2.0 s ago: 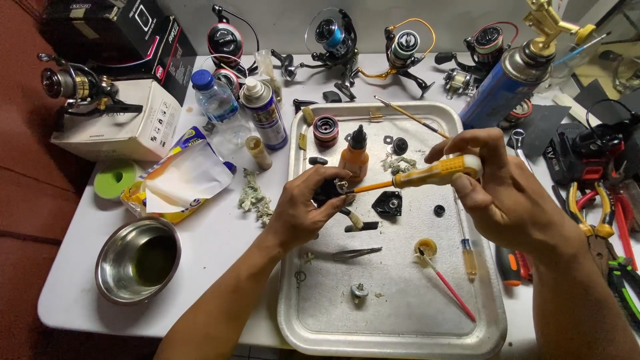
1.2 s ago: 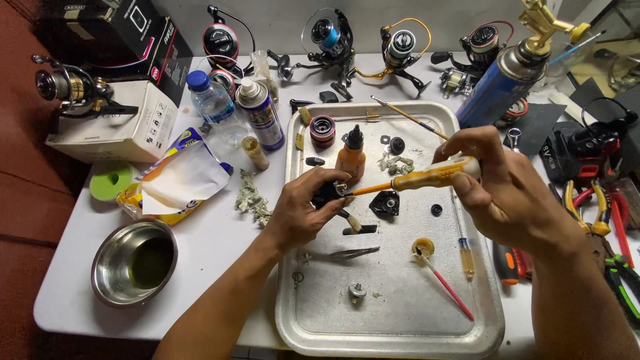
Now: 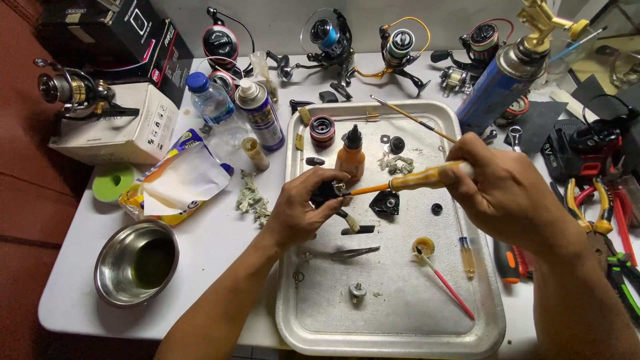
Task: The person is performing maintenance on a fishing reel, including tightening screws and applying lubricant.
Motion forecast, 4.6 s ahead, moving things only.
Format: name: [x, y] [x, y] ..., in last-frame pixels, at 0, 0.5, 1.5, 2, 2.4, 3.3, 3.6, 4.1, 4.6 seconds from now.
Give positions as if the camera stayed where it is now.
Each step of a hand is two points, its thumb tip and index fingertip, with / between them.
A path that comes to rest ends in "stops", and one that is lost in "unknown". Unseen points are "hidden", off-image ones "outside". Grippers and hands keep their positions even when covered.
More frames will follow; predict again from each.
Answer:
yellow screwdriver with orange shaft: [410, 182] [409, 183] [420, 178] [420, 182] [419, 184] [424, 189] [418, 181] [415, 184] [411, 180]
black fishing reel body: [327, 195] [327, 195] [331, 203] [331, 204] [332, 206] [336, 211] [334, 205] stops
left hand: [348, 201]/[348, 178] [348, 202]/[347, 177] [352, 215]/[359, 191] [353, 217]/[361, 194] [353, 219]/[365, 198] [356, 226]/[365, 201] [354, 216]/[358, 192] [353, 216]/[358, 190] [352, 214]/[357, 187]
right hand: [444, 172]/[453, 174] [442, 165]/[461, 183] [446, 184]/[442, 162] [443, 193]/[438, 166] [448, 196]/[438, 173] [451, 191]/[445, 173] [454, 182]/[464, 165] [454, 171]/[484, 193] [459, 159]/[477, 186]

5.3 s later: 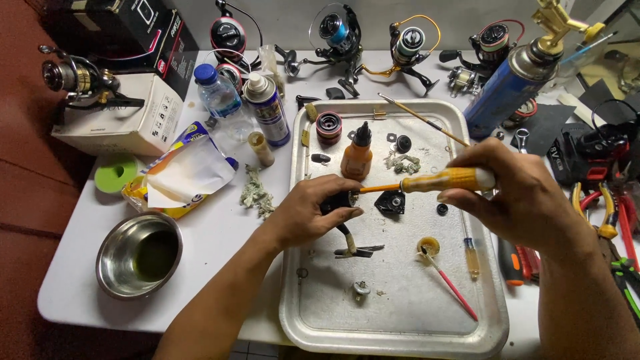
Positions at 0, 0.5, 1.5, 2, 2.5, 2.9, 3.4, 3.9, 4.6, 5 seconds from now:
yellow screwdriver with orange shaft: [422, 183] [419, 181] [415, 178] [414, 178] [413, 192] [406, 206] [401, 204] [407, 206] [410, 210] [405, 209]
black fishing reel body: [338, 202] [337, 197] [329, 195] [329, 196] [328, 201] [327, 205] [325, 205] [329, 206] [326, 204] [325, 203]
left hand: [360, 214]/[363, 189] [358, 210]/[362, 187] [348, 206]/[352, 184] [350, 206]/[353, 186] [350, 213]/[356, 191] [346, 216]/[351, 193] [343, 216]/[346, 192] [349, 215]/[350, 190] [347, 217]/[354, 196] [346, 216]/[354, 195]
right hand: [448, 198]/[459, 167] [458, 169]/[467, 184] [454, 178]/[460, 175] [451, 158]/[458, 186] [418, 212]/[428, 183] [407, 216]/[419, 217] [398, 219]/[401, 198] [401, 218]/[404, 219] [408, 223]/[409, 206] [404, 207]/[407, 204]

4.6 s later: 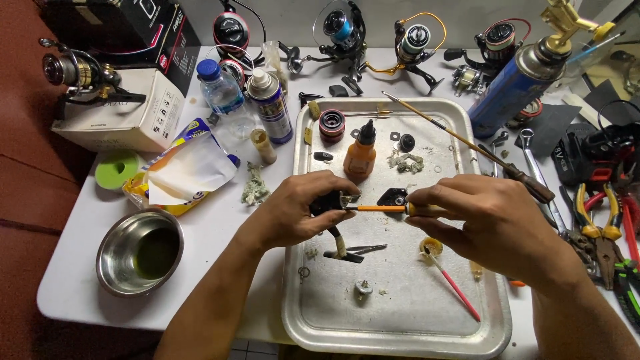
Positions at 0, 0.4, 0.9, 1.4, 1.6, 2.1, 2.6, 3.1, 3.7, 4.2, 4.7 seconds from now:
left hand: [350, 216]/[357, 195] [349, 216]/[357, 194] [348, 213]/[357, 192] [355, 221]/[356, 209] stops
right hand: [413, 223]/[413, 206] [408, 207]/[412, 204] [408, 217]/[408, 207] [420, 215]/[425, 199] [422, 213]/[425, 200] [420, 213]/[424, 202] [409, 238]/[412, 196] [410, 222]/[430, 212] [398, 219]/[426, 218] [401, 234]/[405, 197] [408, 224]/[421, 214]

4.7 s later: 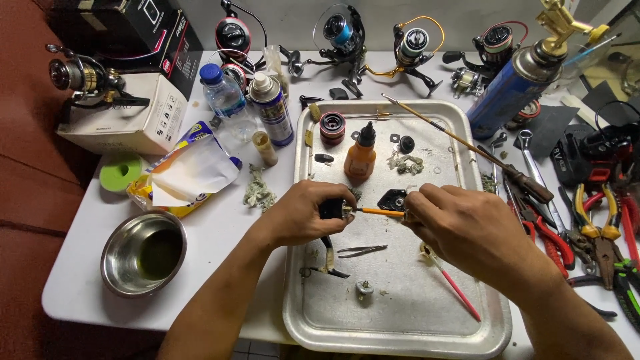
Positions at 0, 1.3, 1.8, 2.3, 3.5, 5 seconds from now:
right hand: [408, 224]/[420, 213] [399, 220]/[427, 221] [398, 221]/[420, 218] [400, 239]/[411, 211] [392, 229]/[413, 226] [391, 232]/[388, 223]

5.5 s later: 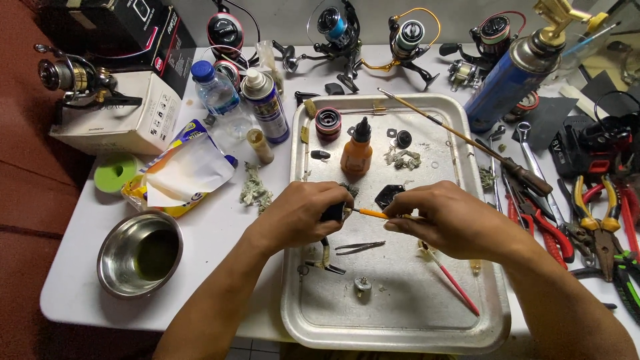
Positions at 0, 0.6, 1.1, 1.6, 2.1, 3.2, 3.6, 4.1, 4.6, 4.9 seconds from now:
yellow screwdriver with orange shaft: [401, 218] [410, 202] [378, 223] [390, 229] stops
black fishing reel body: [333, 212] [315, 179] [322, 183] [324, 181] [331, 185] [353, 239] [344, 219] [348, 211] [365, 245] [364, 242]
red-handled grease brush: [451, 281] [451, 281] [451, 281] [451, 281] [434, 285] [458, 252] [459, 274] [457, 273] [458, 280] [458, 280]
left hand: [341, 217]/[349, 203] [336, 191]/[335, 172] [317, 153]/[328, 150] [312, 154]/[333, 145] [317, 167]/[337, 149] [369, 211]/[377, 235] [342, 173]/[376, 188] [331, 167]/[367, 186] [364, 209]/[401, 206] [361, 200]/[403, 203]
right hand: [390, 223]/[389, 222] [402, 205]/[399, 205] [385, 231]/[376, 222] [399, 222]/[397, 206] [427, 282]/[435, 276] [447, 256]/[455, 249] [446, 272]/[458, 271] [434, 277]/[456, 262] [405, 226]/[404, 195] [414, 200]/[408, 199]

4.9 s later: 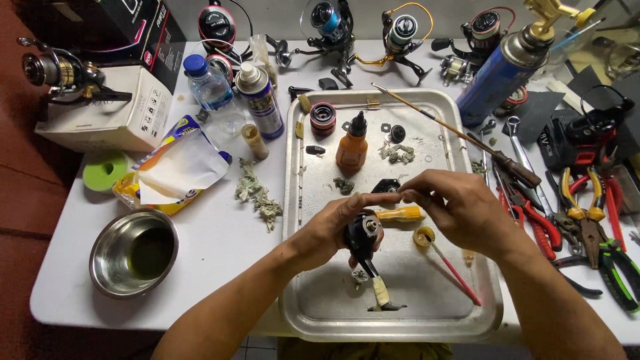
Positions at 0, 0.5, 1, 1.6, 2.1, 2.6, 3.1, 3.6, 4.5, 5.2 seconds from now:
black fishing reel body: [362, 235] [357, 203] [371, 206] [370, 202] [369, 206] [325, 175] [313, 170] [303, 173] [263, 155] [280, 159]
orange bottle with black nozzle: [352, 146] [352, 146] [352, 146] [352, 146] [352, 146] [352, 146] [352, 146] [352, 146] [374, 85] [366, 99]
left hand: [359, 193]/[399, 196] [339, 175]/[368, 166] [349, 195]/[378, 169] [367, 216]/[378, 169] [351, 183]/[378, 170] [298, 157]/[335, 142] [292, 159]/[322, 134] [272, 160]/[310, 135] [227, 138]/[265, 117] [248, 144]/[283, 124]
right hand: [410, 193]/[404, 192] [446, 169]/[451, 145] [432, 178]/[419, 185] [431, 176]/[415, 181] [431, 180]/[413, 181] [508, 136]/[502, 135] [474, 155]/[480, 150] [459, 163]/[468, 154] [371, 105]/[377, 85] [366, 114]/[371, 92]

